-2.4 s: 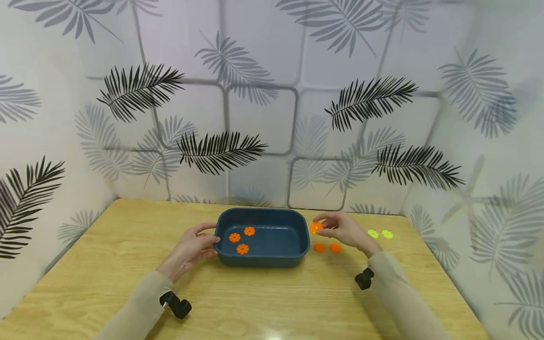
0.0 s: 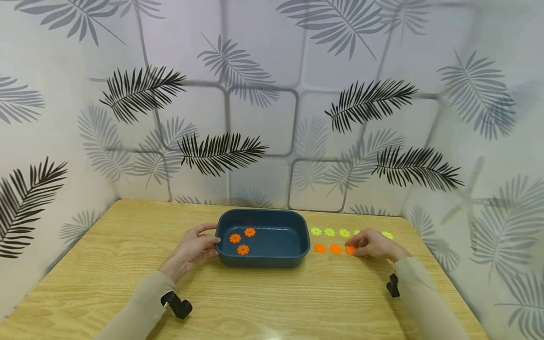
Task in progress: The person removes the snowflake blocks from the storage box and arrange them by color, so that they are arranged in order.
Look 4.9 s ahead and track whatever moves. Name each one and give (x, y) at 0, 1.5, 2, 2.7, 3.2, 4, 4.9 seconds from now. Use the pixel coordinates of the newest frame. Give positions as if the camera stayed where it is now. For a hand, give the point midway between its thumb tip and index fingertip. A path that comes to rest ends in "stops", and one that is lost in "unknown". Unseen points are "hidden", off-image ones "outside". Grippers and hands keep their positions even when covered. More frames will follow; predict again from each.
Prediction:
right hand: (344, 243) (337, 236) (313, 229) (286, 227) (266, 237) (247, 245) (251, 248)

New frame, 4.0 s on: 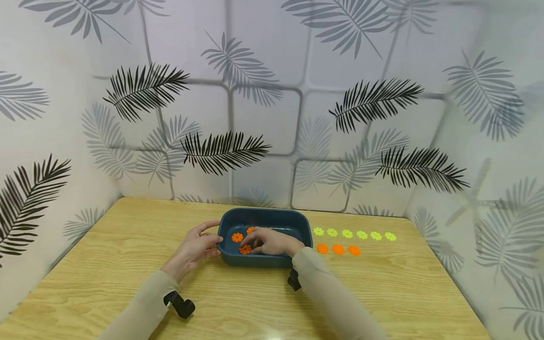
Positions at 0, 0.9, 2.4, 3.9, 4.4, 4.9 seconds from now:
orange snowflake block: (245, 249) (249, 251) (256, 242) (278, 232) (289, 231) (306, 227)
right hand: (249, 244) (253, 247) (255, 237) (277, 228) (287, 226) (302, 223)

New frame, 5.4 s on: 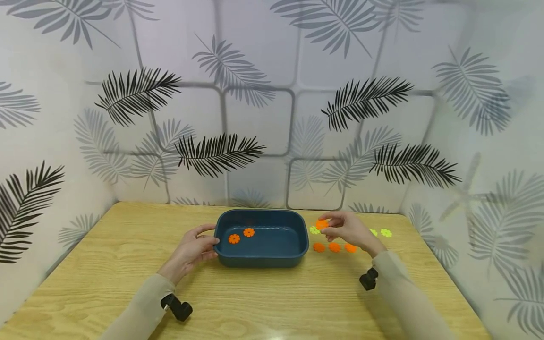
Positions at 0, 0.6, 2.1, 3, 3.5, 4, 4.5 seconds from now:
orange snowflake block: (322, 224) (340, 229) (365, 247) stops
right hand: (317, 221) (336, 224) (355, 241) (357, 241) (347, 232) (320, 226) (296, 221)

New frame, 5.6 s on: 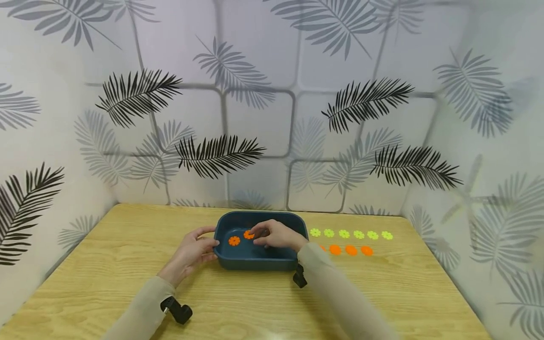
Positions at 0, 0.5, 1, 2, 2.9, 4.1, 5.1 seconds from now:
orange snowflake block: (248, 234) (248, 235) (252, 245) (250, 248) (255, 236) (295, 226) (345, 232)
right hand: (256, 232) (257, 234) (256, 242) (252, 244) (257, 231) (294, 224) (340, 228)

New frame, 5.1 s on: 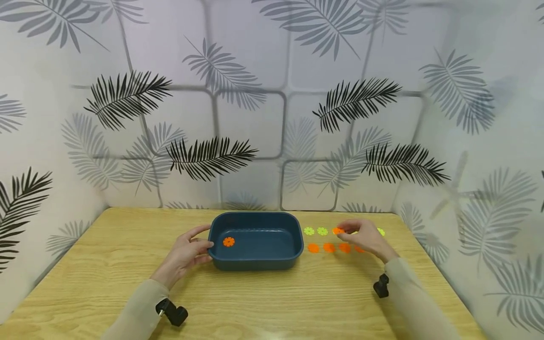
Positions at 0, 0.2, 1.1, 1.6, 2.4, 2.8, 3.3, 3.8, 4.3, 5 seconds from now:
orange snowflake block: (338, 230) (349, 231) (373, 244) (373, 247) stops
right hand: (333, 227) (343, 226) (365, 239) (364, 242) (365, 243) (365, 241) (362, 235) (337, 233) (311, 226) (279, 225)

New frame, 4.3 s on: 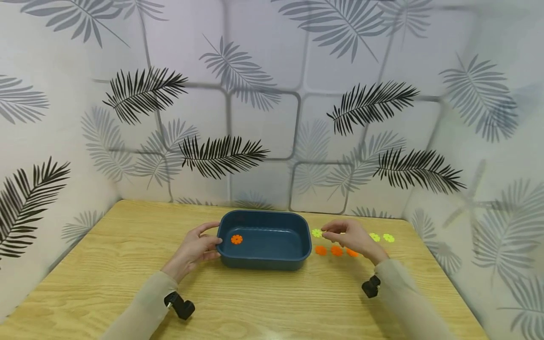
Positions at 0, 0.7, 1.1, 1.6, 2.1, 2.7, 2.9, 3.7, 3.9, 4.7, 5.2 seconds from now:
orange snowflake block: (236, 239) (236, 239) (236, 239) (236, 239) (236, 240) (246, 249) (246, 249) (246, 248) (247, 246) (258, 239) (272, 234)
right hand: (320, 228) (288, 226) (273, 228) (252, 236) (247, 239) (249, 244) (249, 244) (248, 244) (248, 241) (258, 234) (272, 229)

